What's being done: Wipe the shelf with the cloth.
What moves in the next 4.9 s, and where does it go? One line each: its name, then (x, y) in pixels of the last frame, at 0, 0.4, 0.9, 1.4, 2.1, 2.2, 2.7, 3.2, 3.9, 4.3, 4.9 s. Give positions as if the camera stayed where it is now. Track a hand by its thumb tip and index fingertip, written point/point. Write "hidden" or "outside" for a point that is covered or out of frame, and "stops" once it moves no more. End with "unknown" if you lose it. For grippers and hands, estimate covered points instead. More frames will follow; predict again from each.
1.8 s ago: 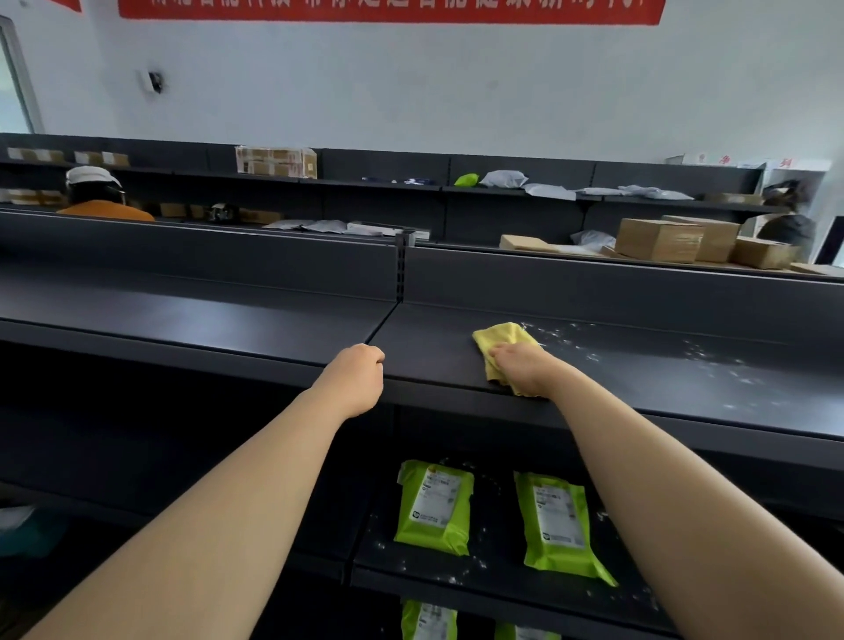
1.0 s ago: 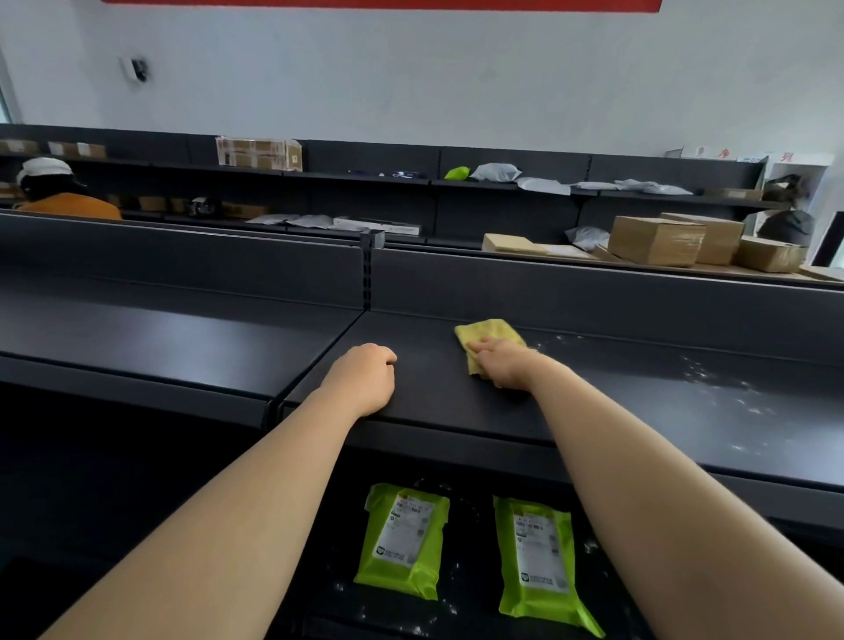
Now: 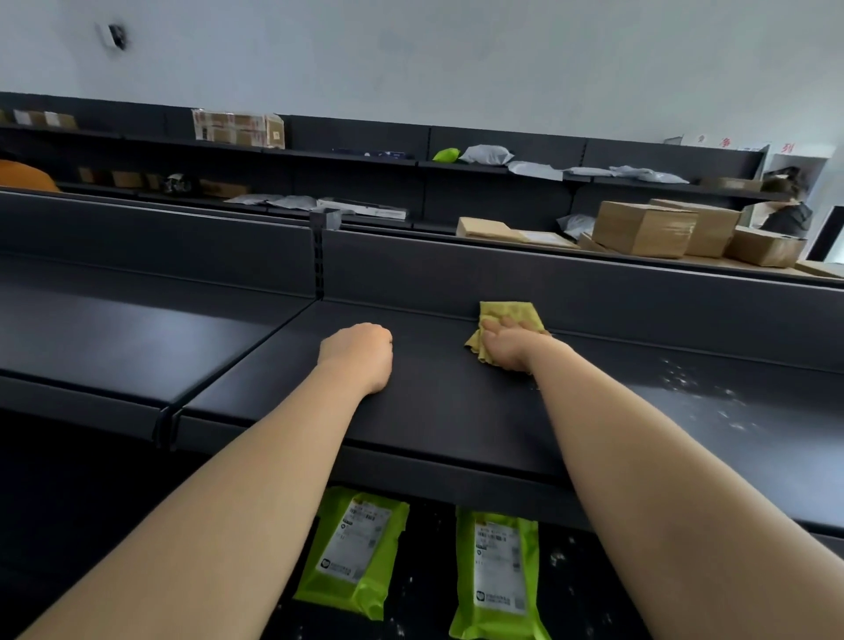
yellow cloth: (508, 329) (558, 350) (577, 391) (522, 415) (657, 421) (628, 404) (645, 367) (581, 339) (730, 389) (771, 429) (785, 458)
left hand: (375, 344)/(384, 347) (375, 352)/(386, 348) (401, 381)/(403, 366) (408, 386)/(421, 399) (488, 391)/(489, 385) (499, 387)/(504, 380) (535, 372)/(539, 363) (552, 370)/(538, 366) (562, 380)/(551, 382) (607, 417)/(594, 415) (622, 427)/(622, 423)
right hand: (488, 331)/(485, 321) (534, 356)/(535, 354) (549, 395)/(542, 374) (494, 416)/(493, 434) (659, 435)/(623, 409) (631, 420)/(593, 397) (640, 382)/(610, 360) (576, 358)/(556, 339) (702, 405)/(686, 379) (747, 449)/(721, 415) (785, 480)/(737, 446)

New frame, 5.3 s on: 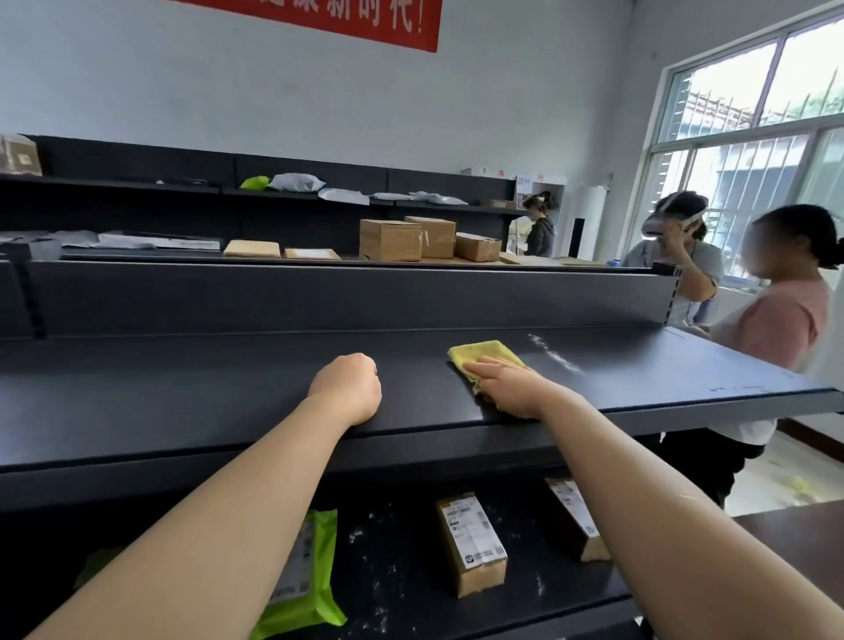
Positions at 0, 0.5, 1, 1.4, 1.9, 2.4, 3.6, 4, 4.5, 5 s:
yellow cloth: (485, 362) (478, 334) (433, 326) (484, 335) (513, 358) (585, 362) (535, 343) (517, 338) (554, 327) (577, 341)
left hand: (362, 375)/(370, 386) (380, 357)/(380, 365) (387, 347)/(387, 344) (388, 348)/(383, 348) (427, 366)/(417, 372) (448, 383)/(448, 395) (465, 363)/(464, 366) (477, 353)/(470, 353) (485, 347)/(478, 344) (502, 359)/(498, 355)
right hand: (484, 378)/(462, 363) (466, 348)/(458, 339) (424, 336)/(417, 330) (464, 347)/(458, 338) (507, 376)/(491, 357) (578, 374)/(557, 362) (541, 353)/(515, 343) (525, 357)/(493, 339) (544, 338)/(535, 333) (562, 357)/(548, 340)

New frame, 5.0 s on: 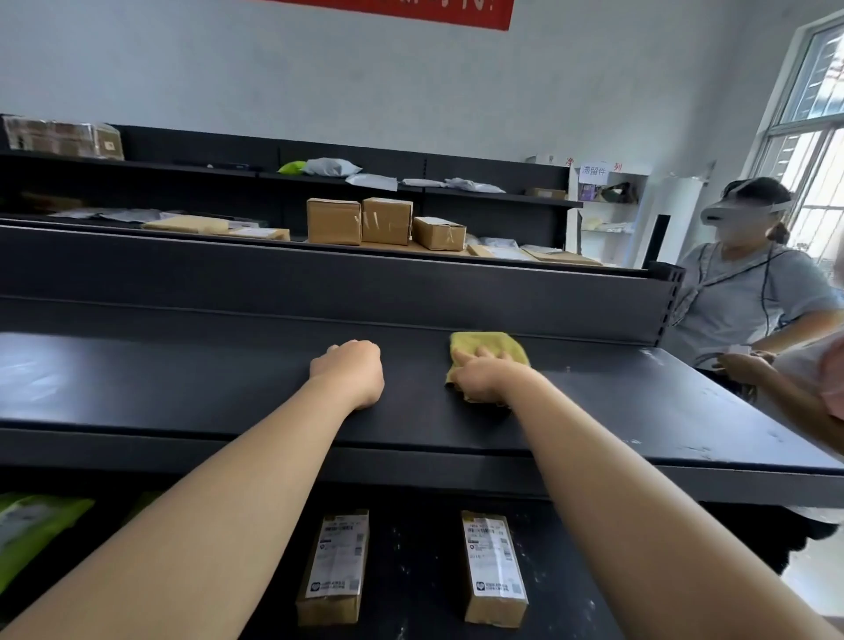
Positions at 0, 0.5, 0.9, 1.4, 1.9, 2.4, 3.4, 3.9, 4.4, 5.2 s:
yellow cloth: (487, 355) (558, 377) (455, 389) (440, 408) (427, 427) (595, 420) (619, 393) (587, 361) (563, 347) (665, 364)
left hand: (360, 366)/(372, 360) (381, 385)/(387, 384) (354, 401)/(368, 396) (283, 409)/(286, 424) (321, 429)/(344, 412) (503, 421)/(502, 428) (541, 399)/(534, 400) (516, 372)/(513, 365) (519, 361)/(509, 360) (561, 383)/(561, 389)
right hand: (455, 372)/(456, 349) (527, 393)/(524, 368) (439, 409)/(427, 383) (420, 407)/(407, 405) (410, 428)/(397, 403) (600, 423)/(571, 404) (626, 400)/(591, 386) (584, 375)/(558, 362) (557, 349)/(542, 338) (664, 378)/(649, 367)

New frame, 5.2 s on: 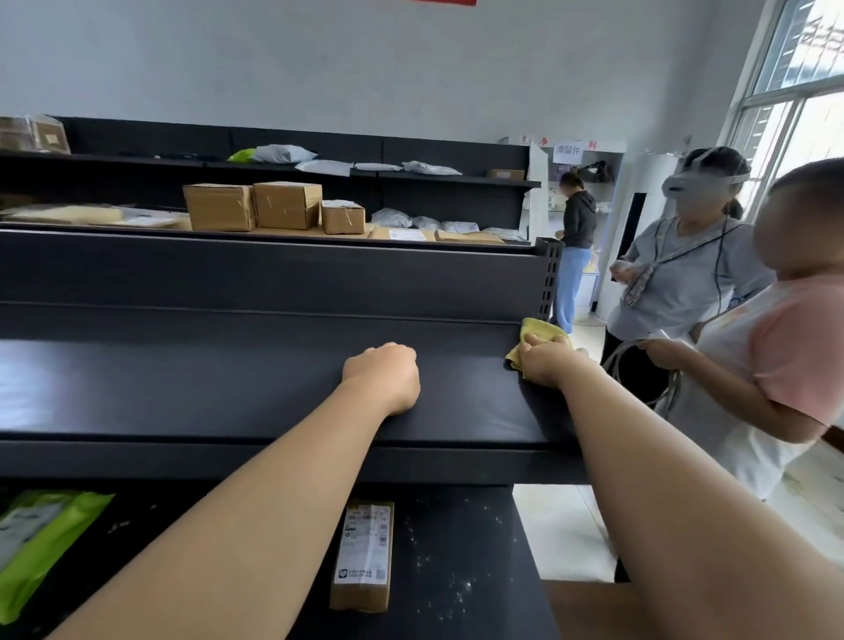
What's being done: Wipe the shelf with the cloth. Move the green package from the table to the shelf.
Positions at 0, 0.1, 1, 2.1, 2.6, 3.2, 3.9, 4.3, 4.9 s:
yellow cloth: (538, 343) (543, 348) (612, 418) (502, 412) (538, 405) (566, 421) stops
left hand: (399, 365)/(403, 373) (402, 369)/(406, 377) (386, 415)/(390, 425) (313, 427)/(332, 415) (390, 424)/(407, 419) (694, 590)/(689, 594) outside outside outside
right hand: (530, 357)/(526, 347) (538, 367)/(534, 356) (604, 425)/(600, 430) (513, 425)/(484, 400) (554, 394)/(532, 380) outside/(781, 616) outside outside outside

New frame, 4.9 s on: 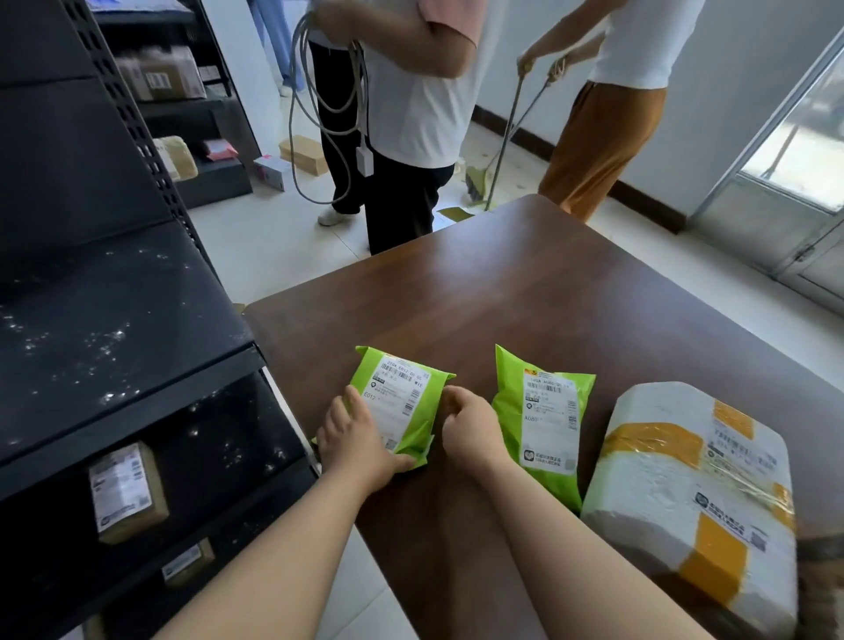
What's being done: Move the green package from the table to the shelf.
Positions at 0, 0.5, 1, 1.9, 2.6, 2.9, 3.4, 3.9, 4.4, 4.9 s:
green package with white label: (394, 405) (406, 401) (361, 389) hidden hidden hidden hidden hidden hidden hidden
green package with white label and pointed corners: (542, 425) (538, 417) (497, 411) outside hidden hidden hidden hidden hidden hidden
left hand: (418, 454)/(343, 383) (417, 442)/(353, 371) (384, 428)/(304, 364) unknown
right hand: (454, 418)/(440, 389) (504, 414)/(551, 379) (477, 405)/(513, 360) outside unknown

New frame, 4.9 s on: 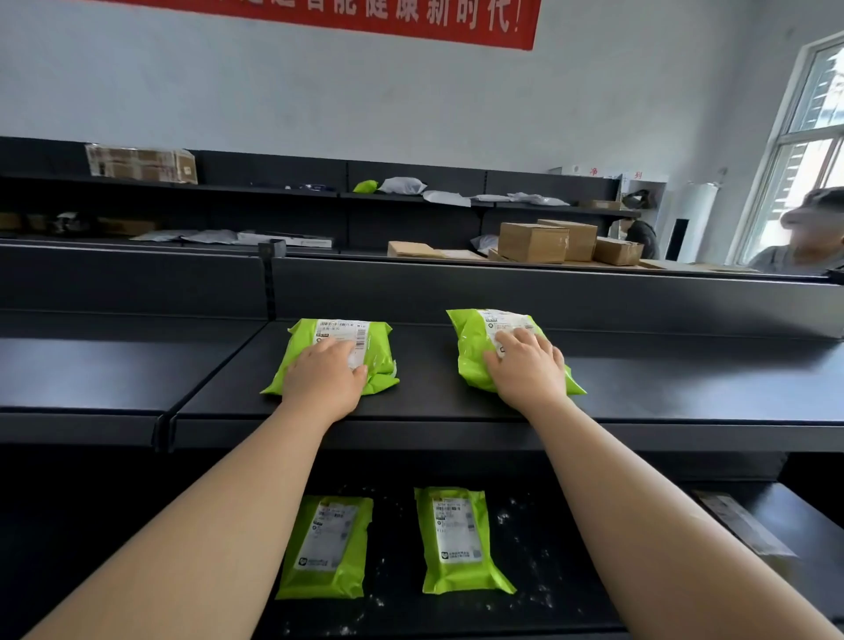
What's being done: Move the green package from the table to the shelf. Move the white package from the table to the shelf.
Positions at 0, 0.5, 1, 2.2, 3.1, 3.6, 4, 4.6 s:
green package with white label and pointed corners: (508, 351) (527, 347) (525, 348) hidden hidden hidden hidden hidden
left hand: (362, 359)/(348, 338) (362, 355)/(347, 336) (393, 334)/(393, 327) outside outside outside outside outside
right hand: (491, 347)/(496, 340) (520, 347)/(521, 341) (522, 338)/(527, 335) unknown

